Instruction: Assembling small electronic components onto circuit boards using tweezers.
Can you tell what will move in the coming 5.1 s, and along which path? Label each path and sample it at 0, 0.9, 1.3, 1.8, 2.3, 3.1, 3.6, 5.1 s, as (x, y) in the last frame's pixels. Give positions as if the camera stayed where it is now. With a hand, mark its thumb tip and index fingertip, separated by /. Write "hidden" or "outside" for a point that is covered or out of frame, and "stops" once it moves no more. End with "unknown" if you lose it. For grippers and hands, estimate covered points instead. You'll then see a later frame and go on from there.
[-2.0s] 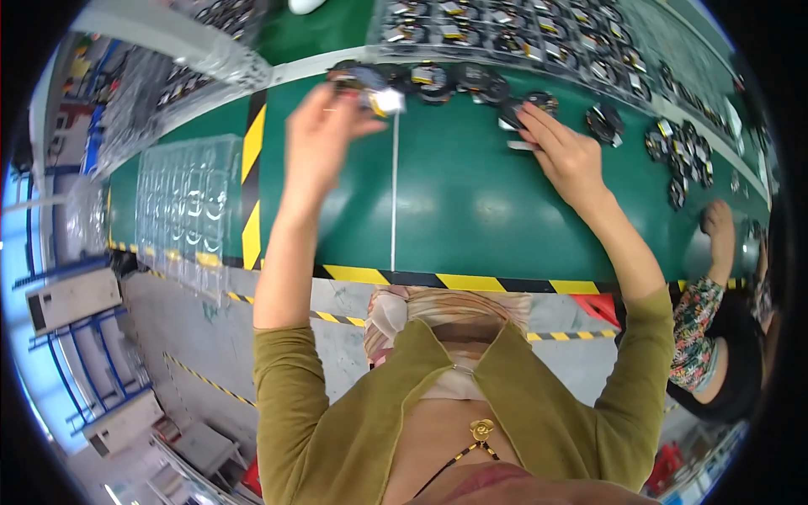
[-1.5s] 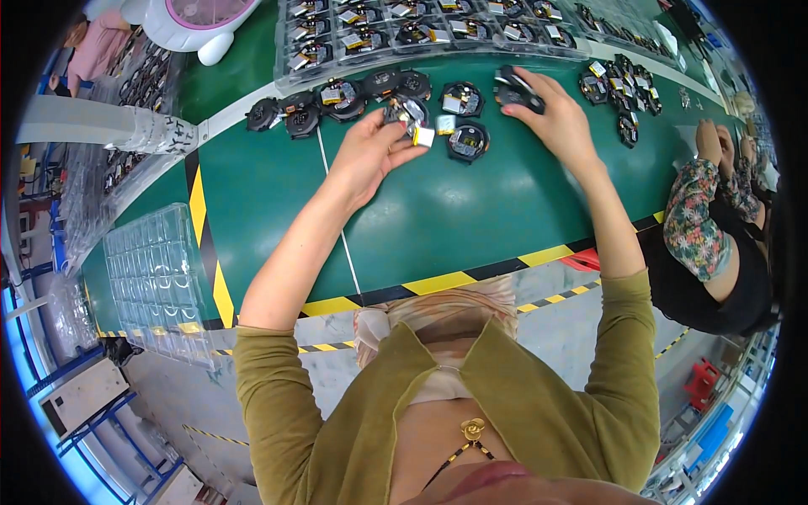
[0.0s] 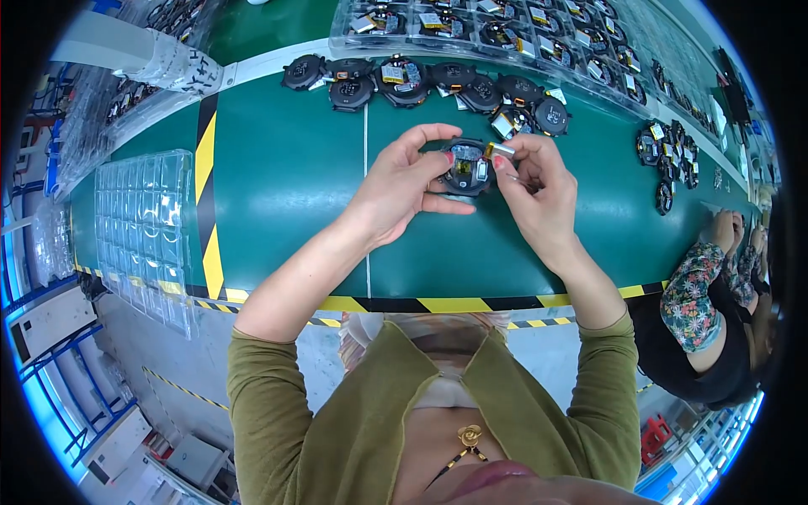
metal tweezers: hidden (513, 167) (514, 167) (513, 175) (512, 177) (513, 165) (517, 163) (466, 215)
left hand: (452, 156)/(460, 133) (441, 154)/(462, 146) (441, 151)/(460, 150) (440, 152)/(458, 147) (441, 155)/(458, 147) (445, 156)/(460, 144) (447, 160)/(459, 145) (444, 142)/(466, 149)
right hand: (501, 160)/(506, 144) (507, 158)/(490, 147) (507, 160)/(493, 147) (504, 166)/(492, 153) (497, 174)/(487, 158) (514, 156)/(498, 142) (514, 153)/(499, 141) (456, 211)/(450, 221)

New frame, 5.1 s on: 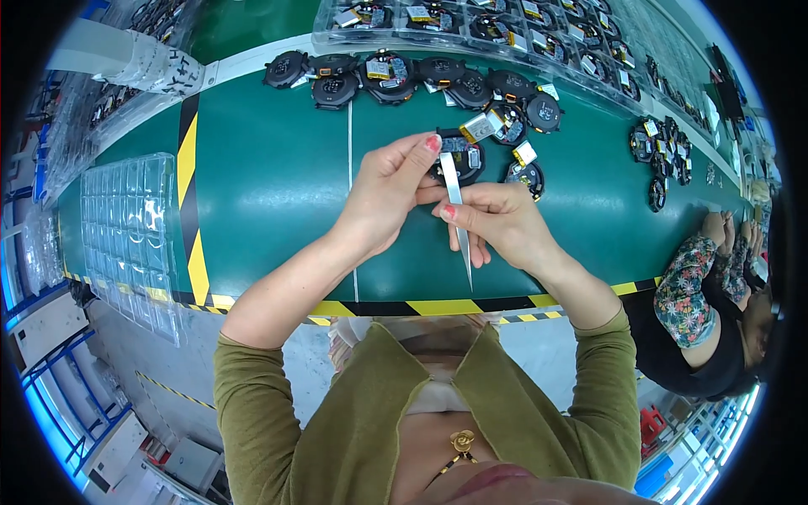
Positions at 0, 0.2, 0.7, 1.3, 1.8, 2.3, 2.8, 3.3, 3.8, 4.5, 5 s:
black watch case with battery: (457, 158) (432, 138) (534, 155) (642, 190) stops
black watch case with battery: (542, 111) (542, 111) (542, 111) (460, 139) (467, 168) (452, 173) (452, 162) (445, 162) stops
metal tweezers: (457, 215) (486, 156) (634, 140) (569, 161) (488, 191) (475, 243) (494, 203) (511, 164) (536, 165) (502, 175) (503, 188)
left hand: (434, 139)/(456, 146) (416, 129)/(442, 132) (443, 144)/(461, 146) (449, 159)/(461, 136) (458, 168)/(469, 138) (444, 169)/(453, 139) (453, 171)/(460, 137) (427, 156)/(433, 129) (426, 157)/(443, 135) (428, 160)/(445, 145) (425, 159)/(449, 145)
right hand: (447, 211)/(441, 221) (474, 183)/(471, 181) (613, 141)/(632, 129) (470, 187)/(473, 159) (473, 177)/(480, 159) (465, 207)/(470, 193) (540, 150)/(523, 135) (515, 159)/(499, 146) (533, 155)/(516, 138) (505, 166)/(488, 157) (490, 184)/(482, 166)

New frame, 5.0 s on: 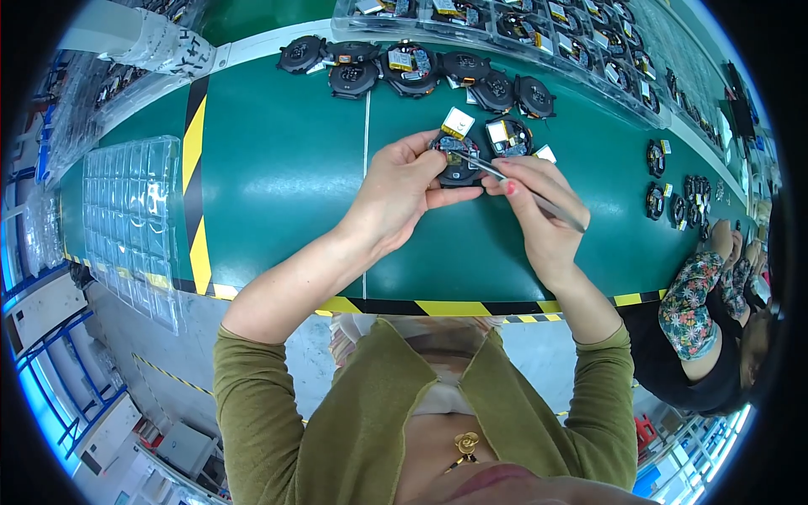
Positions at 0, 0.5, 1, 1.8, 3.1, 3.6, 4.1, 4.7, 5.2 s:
black watch case with battery: (458, 162) (469, 164) (467, 163) (477, 168) stops
metal tweezers: (523, 189) (530, 177) (530, 172) (544, 174) hidden (534, 172) (535, 173) (535, 172) (541, 174)
left hand: (444, 155)/(469, 141) (456, 156)/(477, 139) (457, 159)/(477, 138) (465, 169)/(484, 143) (461, 165)/(477, 137) (464, 161)/(483, 138) (461, 165)/(478, 138) (462, 165)/(480, 140) (457, 143)/(484, 132)
right hand: (510, 184)/(503, 165) (531, 173)/(515, 158) (531, 167)/(517, 152) (539, 166)/(527, 150) unknown

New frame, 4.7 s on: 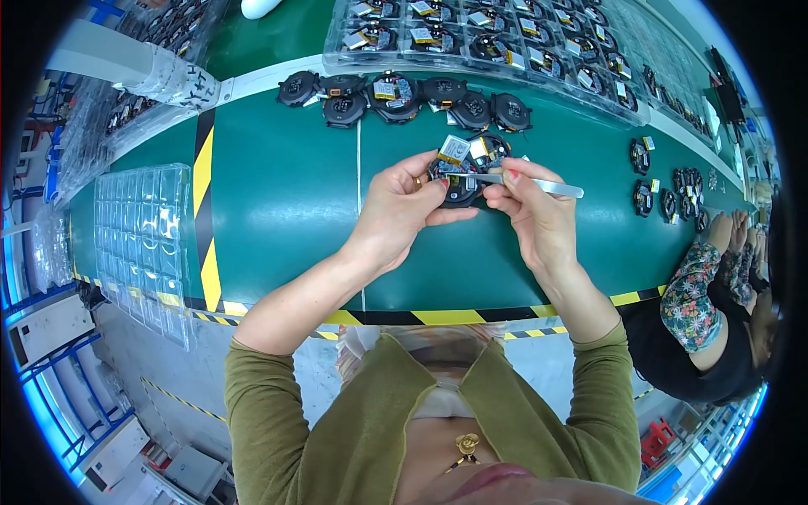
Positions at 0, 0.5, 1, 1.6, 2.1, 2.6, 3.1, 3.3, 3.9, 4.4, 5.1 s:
black watch case with battery: hidden hidden hidden (525, 194) (525, 194) (525, 194) (474, 199) (454, 192) (446, 164) (448, 167) (450, 179)
black watch case with battery: (457, 181) (456, 177) (456, 180) (448, 170) (445, 165) (610, 167) (630, 169) stops
metal tweezers: (515, 182) (519, 183) (523, 182) (455, 235) (465, 221) (636, 160) (477, 242) (474, 267) (571, 199) (516, 187) (515, 190)
left hand: (447, 181)/(462, 157) (438, 161)/(463, 150) (430, 162)/(459, 155) (433, 152)/(453, 151) (417, 142)/(447, 144) (441, 155)/(461, 151) (453, 165)/(475, 163) (456, 178)/(483, 163) (435, 160)/(454, 153) (428, 158)/(450, 142) (441, 173)/(460, 154)
right hand: (518, 175)/(505, 160) (516, 178)/(505, 161) (524, 178)/(512, 162) (456, 239)/(437, 233) (463, 222)/(455, 220) (616, 161)/(625, 154) (487, 214)/(480, 207) (477, 227)/(465, 223) (607, 165)/(551, 161) (513, 186)/(500, 169) (512, 186)/(497, 173)

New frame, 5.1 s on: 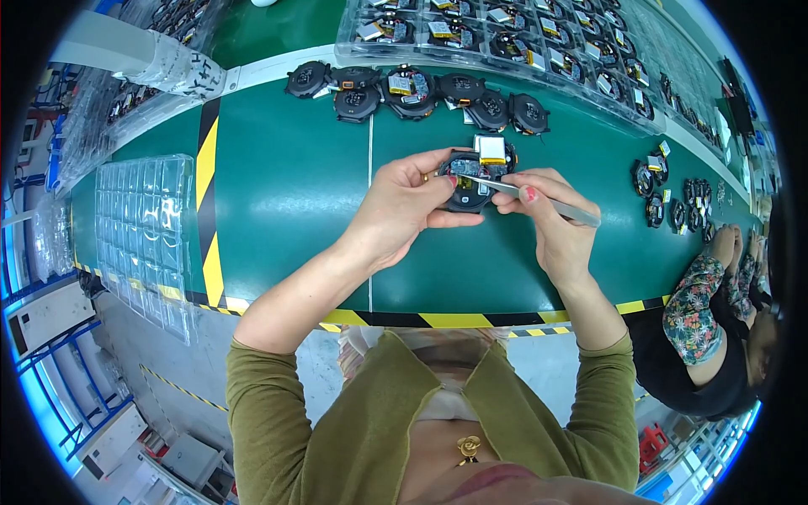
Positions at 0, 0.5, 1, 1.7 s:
metal tweezers: (530, 197) (528, 195) (518, 209) (525, 188)
right hand: (527, 193)/(514, 179) (524, 189)/(510, 175) (510, 204)/(501, 189) (526, 187)/(513, 170)

